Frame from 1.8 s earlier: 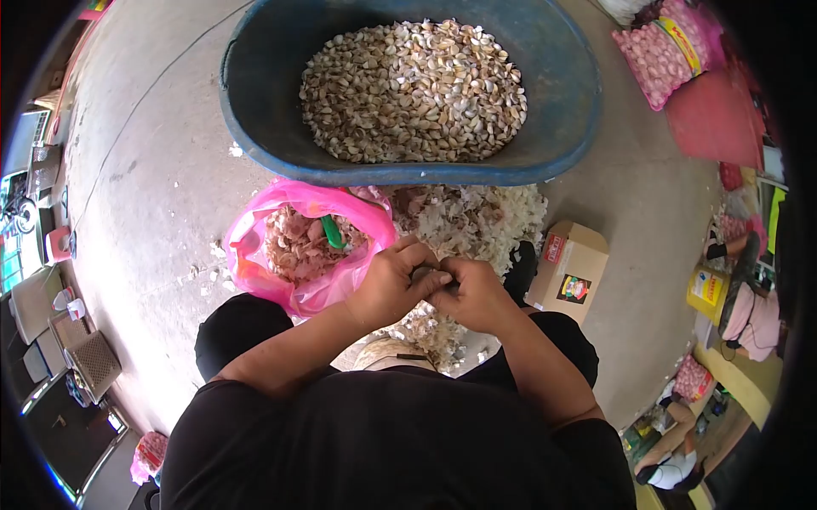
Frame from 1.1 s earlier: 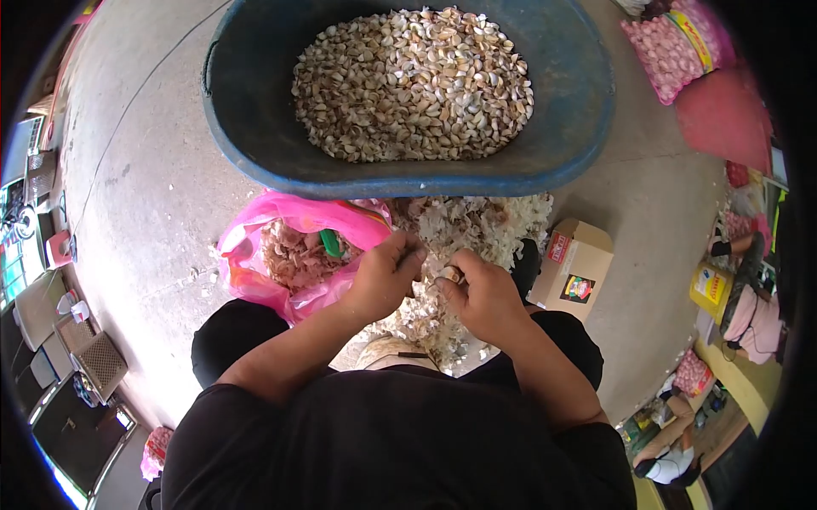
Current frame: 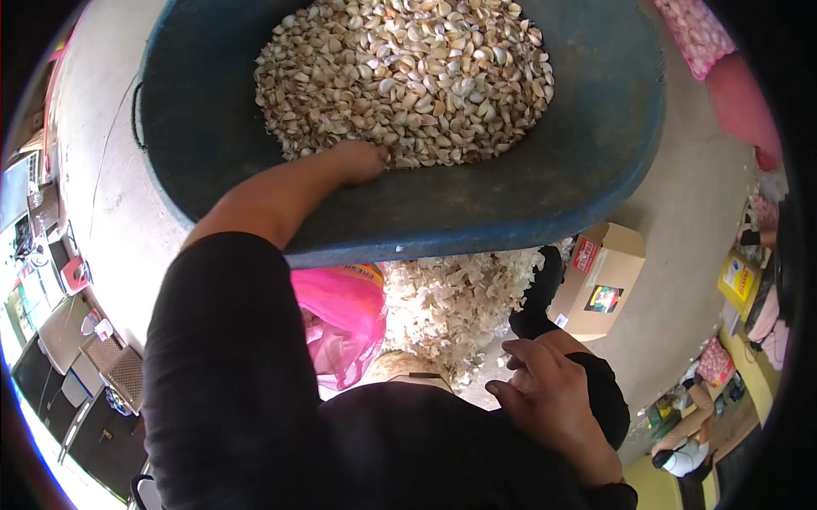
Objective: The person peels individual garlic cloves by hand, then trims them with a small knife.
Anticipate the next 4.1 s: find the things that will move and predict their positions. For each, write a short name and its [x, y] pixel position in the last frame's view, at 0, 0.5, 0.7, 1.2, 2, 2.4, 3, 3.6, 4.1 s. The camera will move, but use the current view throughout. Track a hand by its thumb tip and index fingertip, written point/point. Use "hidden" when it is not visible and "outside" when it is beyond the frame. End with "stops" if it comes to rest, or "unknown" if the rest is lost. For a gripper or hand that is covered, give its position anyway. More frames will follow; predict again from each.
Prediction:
left hand: [370, 170]/[376, 164] [394, 126]/[400, 117] [397, 94]/[393, 90] [342, 128]/[332, 117] [313, 127]/[303, 127] [323, 120]/[319, 115] [367, 76]/[361, 77] [395, 59]/[390, 56] [453, 59]/[445, 54]
right hand: [491, 388]/[512, 348] [493, 389]/[515, 349] [493, 400]/[514, 362] [481, 392]/[501, 354] [472, 393]/[494, 354] [475, 385]/[496, 347] [477, 397]/[499, 360] [496, 401]/[517, 367] [494, 400]/[515, 369]

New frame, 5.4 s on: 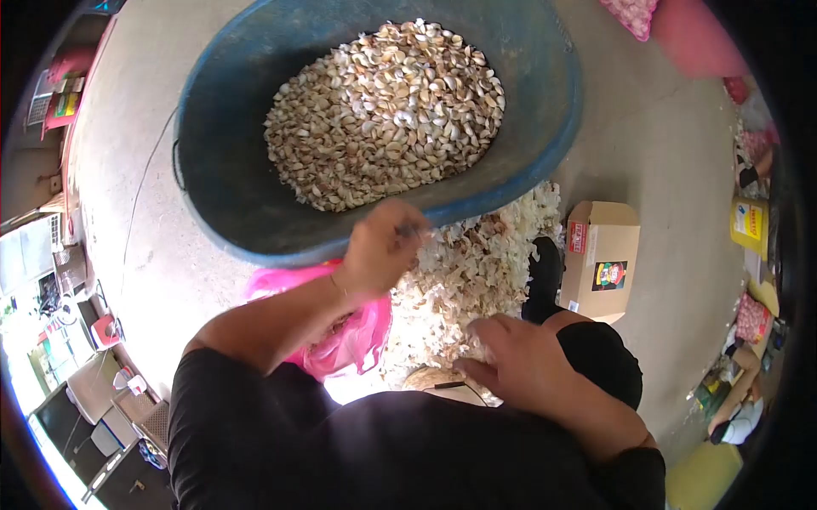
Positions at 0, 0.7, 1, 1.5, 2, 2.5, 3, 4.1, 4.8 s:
white garlic bulb: hidden [410, 382] [393, 390] [392, 349] [404, 372] [393, 386] [383, 373] [379, 396] [381, 375]
white garlic clove: hidden hidden hidden hidden hidden hidden hidden [404, 380] [406, 333]
left hand: [421, 234]/[419, 229] [398, 392]/[405, 351] [386, 397]/[390, 357] [381, 362]/[390, 334] [378, 355]/[405, 346] [376, 368]/[395, 357] [390, 376]/[395, 353] [375, 387]/[389, 370] [364, 356]/[392, 354]
right hand: [465, 362]/[481, 335] [421, 380]/[412, 365] [395, 403]/[387, 375] [406, 355]/[415, 330] [398, 373]/[412, 354] [392, 385]/[403, 380] [397, 381]/[394, 361] [424, 388]/[422, 372] [438, 352]/[424, 346]

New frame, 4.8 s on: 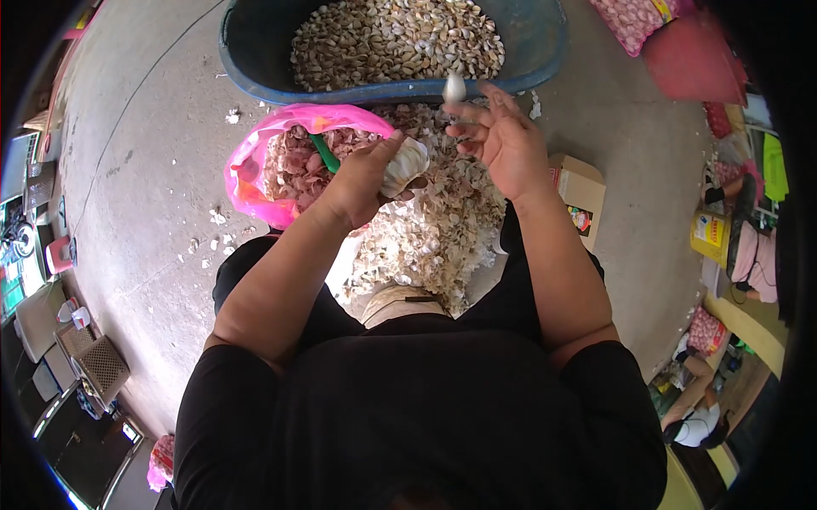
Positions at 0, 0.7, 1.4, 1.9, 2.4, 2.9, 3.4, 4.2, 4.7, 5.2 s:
white garlic bulb: [403, 166] [422, 149] [430, 150] [427, 155] [422, 156] [417, 166] [409, 165] [423, 149] [403, 139] [436, 139]
left hand: [398, 133]/[417, 147] [428, 164]/[426, 127] [447, 169]/[436, 140] [432, 154]/[432, 149] [422, 139]/[425, 149] [421, 141]/[424, 156] [412, 135]/[422, 148] [432, 139]/[425, 146] [388, 110]/[414, 125] [441, 134]/[439, 126]
right hand: [478, 104]/[462, 111] [453, 142]/[462, 134] [466, 131]/[455, 137] [445, 152]/[445, 142] [460, 135]/[449, 134] [429, 166]/[438, 157] [443, 148]/[441, 159] [435, 145]/[437, 147] [465, 138]/[454, 150] [446, 146]/[455, 135]

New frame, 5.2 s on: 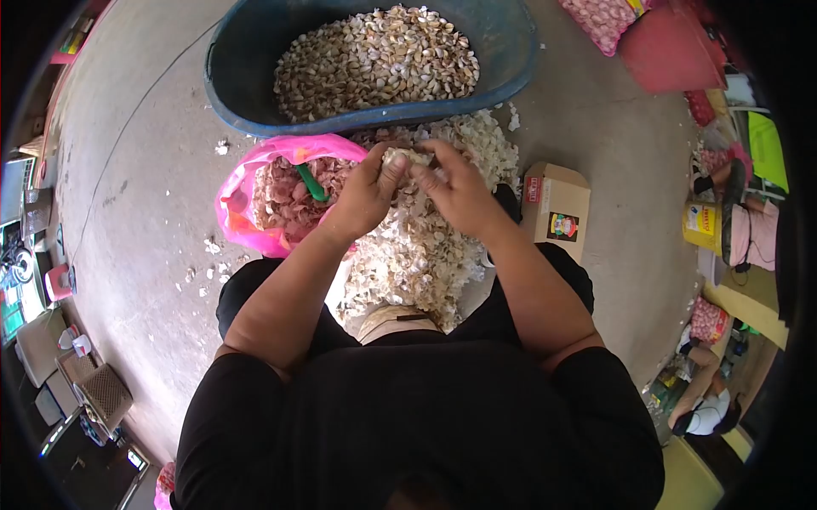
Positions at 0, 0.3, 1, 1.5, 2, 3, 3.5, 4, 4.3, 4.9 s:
white garlic bulb: [403, 163] [407, 169] [399, 173] [386, 184] [390, 173] [394, 159] [402, 177] [398, 183] stops
cream garlic clove: hidden hidden hidden [412, 174] [412, 74] hidden hidden hidden hidden hidden
left hand: [407, 158]/[407, 150] [390, 154]/[403, 164] [404, 168]/[404, 164] [382, 158]/[392, 165] [376, 158]/[386, 153] [392, 158]/[397, 142] [391, 151]/[402, 169] [385, 155]/[399, 161] [371, 140]/[391, 148] [380, 146]/[402, 157]
right hand: [412, 170]/[422, 157] [413, 164]/[419, 169] [413, 176]/[409, 161] [413, 181]/[409, 169] [454, 105]/[438, 100] [402, 172]/[409, 153] [393, 179]/[408, 173] [411, 165]/[410, 172] [444, 135]/[404, 154] [399, 172]/[404, 168]

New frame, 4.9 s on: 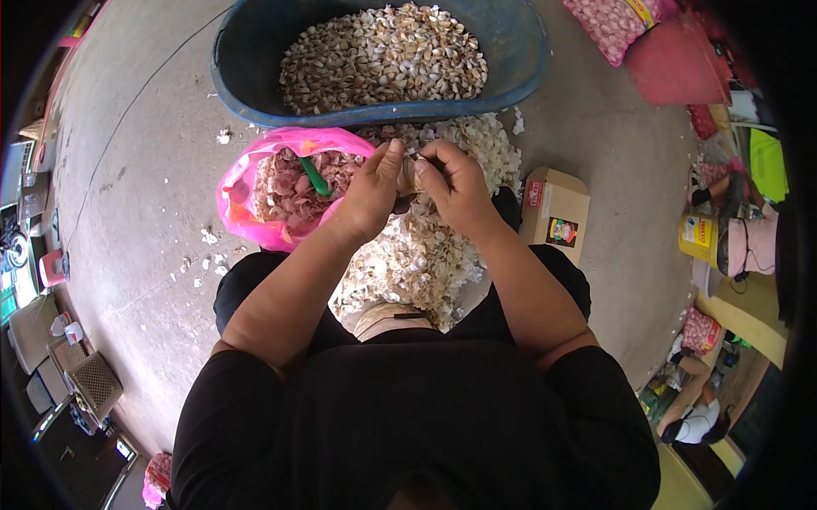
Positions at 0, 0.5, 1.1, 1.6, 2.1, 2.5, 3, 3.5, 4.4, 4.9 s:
white garlic bulb: [407, 176] [402, 172] [390, 173] [382, 285] [387, 417] [400, 435] [399, 422] [351, 362] [364, 335] [363, 292]
left hand: [394, 143]/[414, 155] [416, 160]/[411, 162] [410, 181]/[401, 172] [406, 312]/[394, 269] [405, 434]/[401, 415] [424, 458]/[422, 447] [415, 425]/[415, 411] [348, 372]/[352, 335] [360, 332]/[357, 324] [352, 275]/[349, 277]
right hand: [412, 170]/[417, 166] [415, 177]/[418, 174] [418, 173]/[408, 184] [404, 292]/[409, 288] [402, 426]/[408, 411] [429, 413]/[415, 417] [421, 432]/[414, 413] [492, 145]/[470, 139] [366, 341]/[369, 329] [366, 283]/[363, 289]

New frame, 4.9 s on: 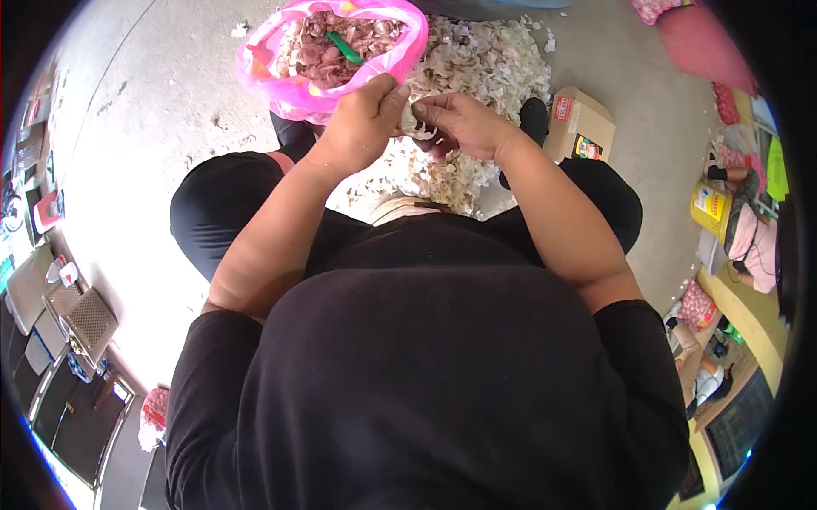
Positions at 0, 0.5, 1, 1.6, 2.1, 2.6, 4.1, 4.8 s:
white garlic bulb: [410, 120] [358, 94] [361, 73] [350, 58] [428, 114] [371, 112] [445, 107] [492, 33]
left hand: [403, 91]/[396, 101] [354, 73]/[357, 85] [351, 59]/[359, 71] [350, 50]/[354, 46] [438, 126]/[423, 115] [380, 116]/[370, 108] [451, 128]/[437, 97] [493, 45]/[487, 39]
right hand: [413, 111]/[406, 124] [411, 165]/[413, 166] [404, 167]/[407, 167] [454, 110]/[457, 105] [445, 110]/[436, 114] [425, 147]/[424, 148] outside [504, 21]/[508, 25]

